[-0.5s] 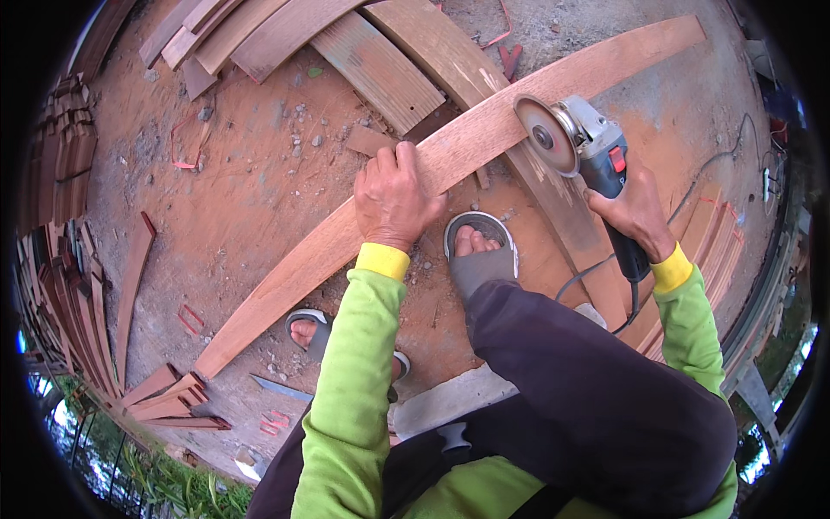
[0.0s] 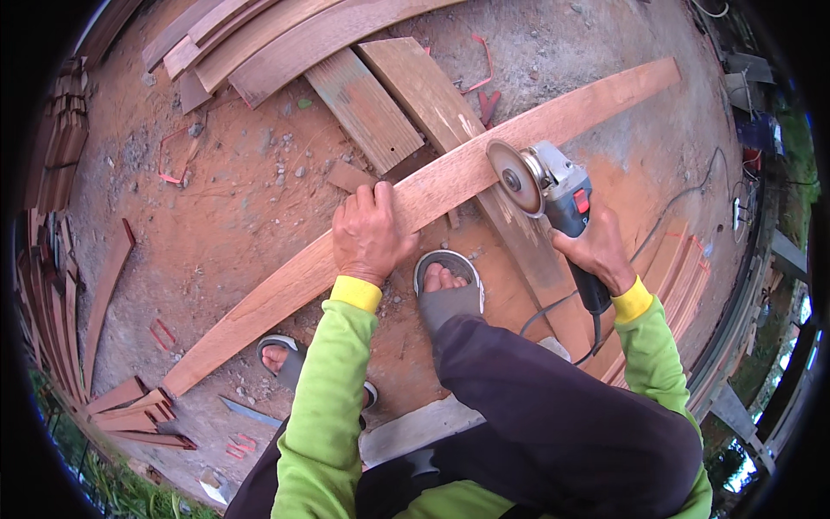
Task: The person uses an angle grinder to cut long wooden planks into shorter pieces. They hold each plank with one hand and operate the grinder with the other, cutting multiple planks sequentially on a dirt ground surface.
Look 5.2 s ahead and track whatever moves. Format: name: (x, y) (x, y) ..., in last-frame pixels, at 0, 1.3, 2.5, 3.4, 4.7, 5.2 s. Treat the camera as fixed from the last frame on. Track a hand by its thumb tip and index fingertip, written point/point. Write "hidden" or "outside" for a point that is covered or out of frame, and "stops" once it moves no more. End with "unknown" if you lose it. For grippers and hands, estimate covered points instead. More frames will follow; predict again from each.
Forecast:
angle grinder: (565, 200) (560, 198) (559, 193) (559, 189) (558, 182) (556, 179)
right hand: (555, 230)/(577, 199) (552, 227)/(575, 198) (549, 223)/(574, 194) (548, 218)/(573, 192) (548, 213)/(570, 186) (547, 210)/(570, 183)

